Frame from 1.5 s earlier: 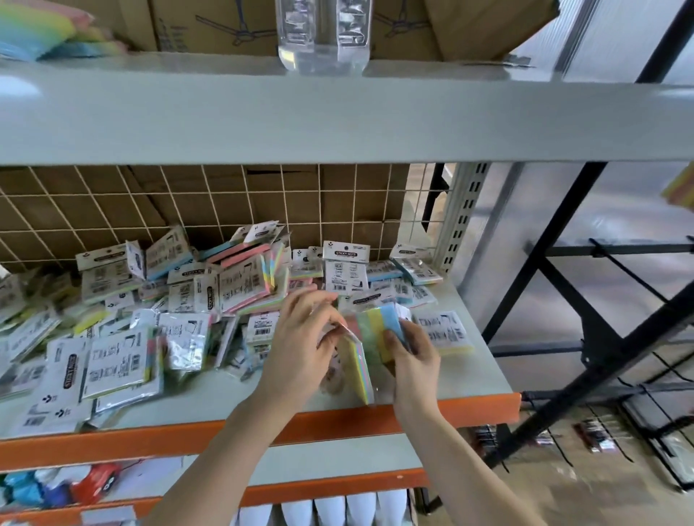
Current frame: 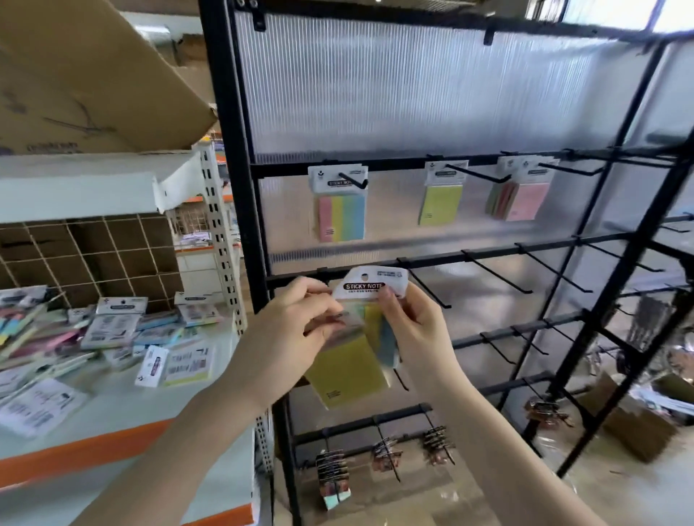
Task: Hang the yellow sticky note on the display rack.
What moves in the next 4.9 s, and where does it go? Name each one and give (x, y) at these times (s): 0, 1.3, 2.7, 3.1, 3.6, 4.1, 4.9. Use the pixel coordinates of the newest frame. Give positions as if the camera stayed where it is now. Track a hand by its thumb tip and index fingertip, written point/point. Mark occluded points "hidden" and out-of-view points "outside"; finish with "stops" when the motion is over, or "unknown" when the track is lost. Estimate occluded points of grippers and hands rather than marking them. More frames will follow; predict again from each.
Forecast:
yellow sticky note pack: (345, 363) (346, 233) (539, 209) (518, 208) (520, 201) (472, 201) (443, 195)
multicolor striped sticky note pack: (376, 314) (364, 210) (346, 207) stops
left hand: (336, 328)/(339, 316) (334, 206)/(320, 204) (535, 180)/(519, 179) (513, 174)/(509, 168) (516, 170)/(512, 168) (474, 179)/(439, 171) (413, 236)/(408, 242)
right hand: (380, 290)/(368, 296) (360, 187)/(371, 175) (535, 178)/(541, 188) (516, 176)/(516, 190) (525, 169)/(522, 185) (481, 180)/(482, 180) (441, 242)/(442, 245)

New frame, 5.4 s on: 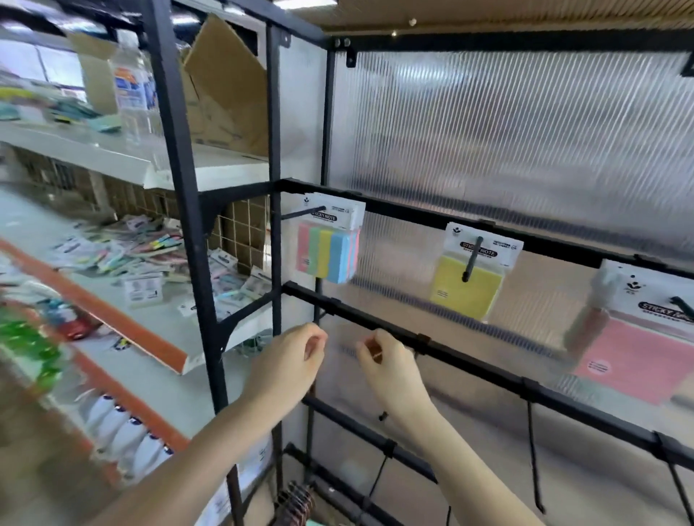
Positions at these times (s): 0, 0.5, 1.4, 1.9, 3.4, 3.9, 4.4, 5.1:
yellow sticky note pack: hidden hidden hidden hidden (124, 248) (123, 255) (135, 271) hidden
yellow sticky note pack: hidden hidden hidden hidden (141, 271) (161, 285) (140, 283) (115, 320)
left hand: (321, 336)/(326, 332) (160, 328)/(167, 327) (41, 309)/(52, 311) (68, 291)/(74, 296) (113, 246)/(121, 254) (114, 253)/(114, 252) (123, 277)/(138, 263) (114, 280)/(144, 297)
right hand: (358, 343)/(360, 355) (171, 341)/(169, 349) (90, 301)/(96, 302) (120, 289)/(132, 287) (136, 276)/(147, 274) (164, 292)/(170, 279) (148, 278)/(151, 273) (126, 317)/(151, 308)

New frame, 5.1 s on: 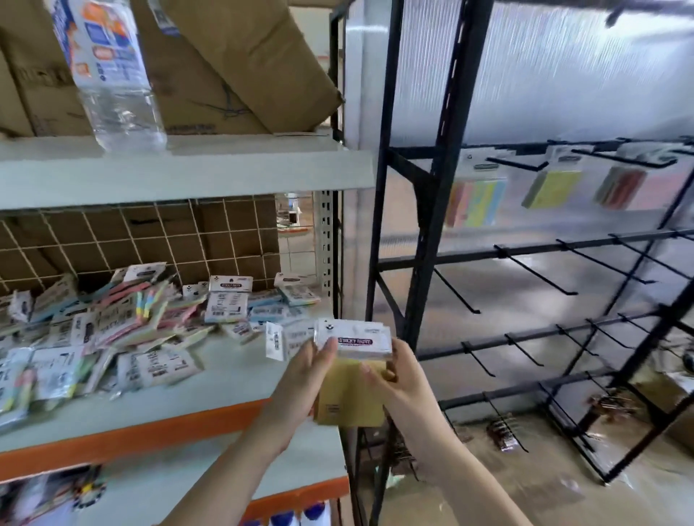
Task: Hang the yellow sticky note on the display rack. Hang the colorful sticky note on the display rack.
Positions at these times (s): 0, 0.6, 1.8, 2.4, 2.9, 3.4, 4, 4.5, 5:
yellow sticky note pack: (351, 376) (524, 374) (679, 191) (687, 188) (606, 182) (560, 180) (562, 180) (562, 180) hidden
left hand: (339, 330)/(341, 337) (515, 315)/(502, 318) (682, 153)/(666, 167) (658, 158)/(654, 165) (588, 170)/(549, 166) (536, 186)/(516, 202) (527, 260)/(518, 262) (461, 311)/(457, 315) (301, 405)/(302, 408)
right hand: (360, 364)/(368, 340) (510, 355)/(510, 340) (684, 161)/(676, 168) (667, 158)/(657, 168) (600, 174)/(607, 165) (557, 197)/(557, 194) (548, 245)/(534, 243) (491, 296)/(478, 298) (354, 364)/(342, 365)

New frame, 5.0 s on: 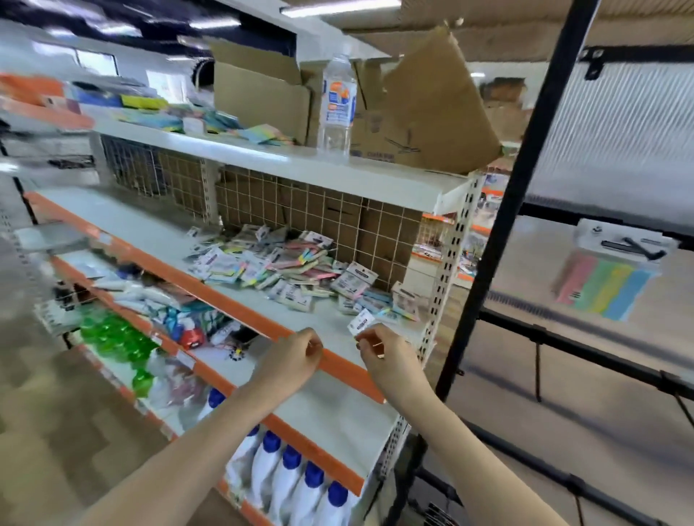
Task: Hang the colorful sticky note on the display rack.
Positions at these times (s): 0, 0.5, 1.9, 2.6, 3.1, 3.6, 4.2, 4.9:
multicolor striped sticky note pack: hidden hidden (257, 266) (248, 245) (269, 260) (295, 271) hidden hidden
multicolor striped sticky note pack: hidden hidden (282, 252) (280, 234) (283, 256) (301, 270) (339, 325) (477, 394)
left hand: (320, 341)/(321, 346) (259, 312)/(266, 315) (260, 289)/(258, 269) (243, 244)/(249, 239) (265, 259)/(263, 257) (296, 266)/(298, 266) (368, 301)/(368, 310) (515, 364)/(506, 364)
right hand: (363, 337)/(357, 335) (309, 303)/(302, 305) (286, 290)/(290, 274) (300, 250)/(292, 253) (302, 265)/(303, 268) (322, 281)/(323, 284) (362, 341)/(374, 330) (498, 402)/(508, 393)

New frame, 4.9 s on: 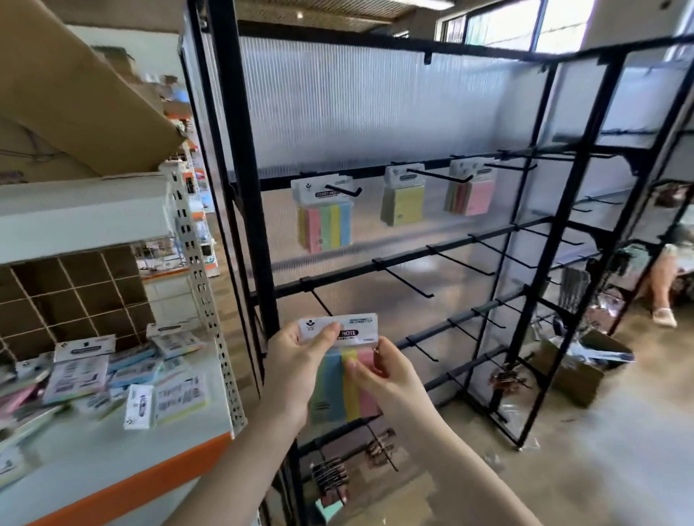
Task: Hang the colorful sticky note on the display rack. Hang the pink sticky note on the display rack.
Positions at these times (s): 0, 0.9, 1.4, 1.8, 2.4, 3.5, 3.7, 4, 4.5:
multicolor striped sticky note pack: (343, 372) (369, 202) (368, 195) (380, 191) (359, 207) (330, 210) stops
left hand: (338, 323)/(334, 328) (363, 180)/(362, 180) (361, 183)/(361, 181) (359, 183)/(358, 181) (334, 209)/(306, 203) (312, 236)/(302, 242) (324, 274)/(321, 275) (335, 299)/(342, 295) (284, 365)/(298, 358)
right hand: (345, 360)/(345, 347) (370, 187)/(363, 194) (367, 181)/(363, 201) (361, 177)/(368, 194) (351, 209)/(358, 199) (336, 246)/(339, 246) (340, 266)/(338, 268) (345, 282)/(342, 286) (312, 338)/(306, 345)

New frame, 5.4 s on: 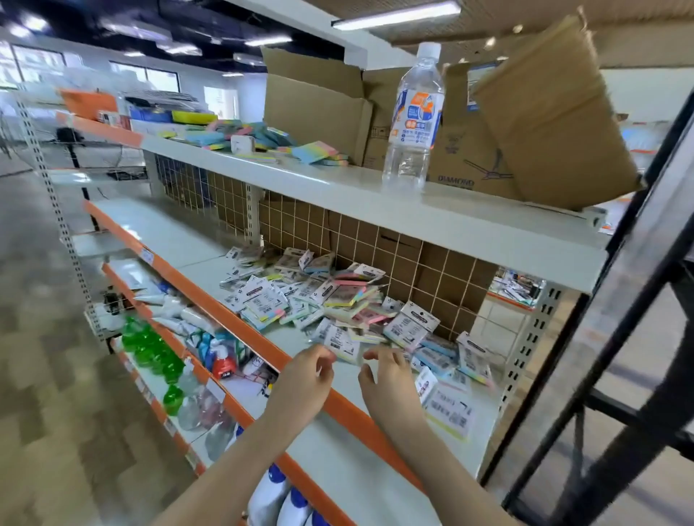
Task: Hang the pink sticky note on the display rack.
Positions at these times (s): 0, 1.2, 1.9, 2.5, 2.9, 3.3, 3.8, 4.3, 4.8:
pink sticky note pack: hidden hidden hidden (346, 287) (340, 292) (338, 299) (345, 310) (371, 347) (400, 418)
multicolor striped sticky note pack: (409, 328) (409, 328) (406, 331) (406, 326) (407, 328) (398, 339) (394, 341) (413, 366) (450, 458)
left hand: (326, 363)/(336, 359) (346, 327)/(346, 319) (346, 334)/(351, 314) (340, 289)/(346, 285) (329, 282)/(329, 288) (330, 294)/(330, 289) (336, 308)/(334, 303) (378, 337)/(382, 335) (422, 428)/(427, 411)
right hand: (365, 363)/(364, 351) (378, 342)/(392, 332) (380, 357)/(399, 347) (389, 334)/(400, 323) (412, 332)/(408, 327) (403, 331)/(404, 335) (392, 344)/(402, 338) (411, 365)/(436, 357) (474, 423)/(475, 444)

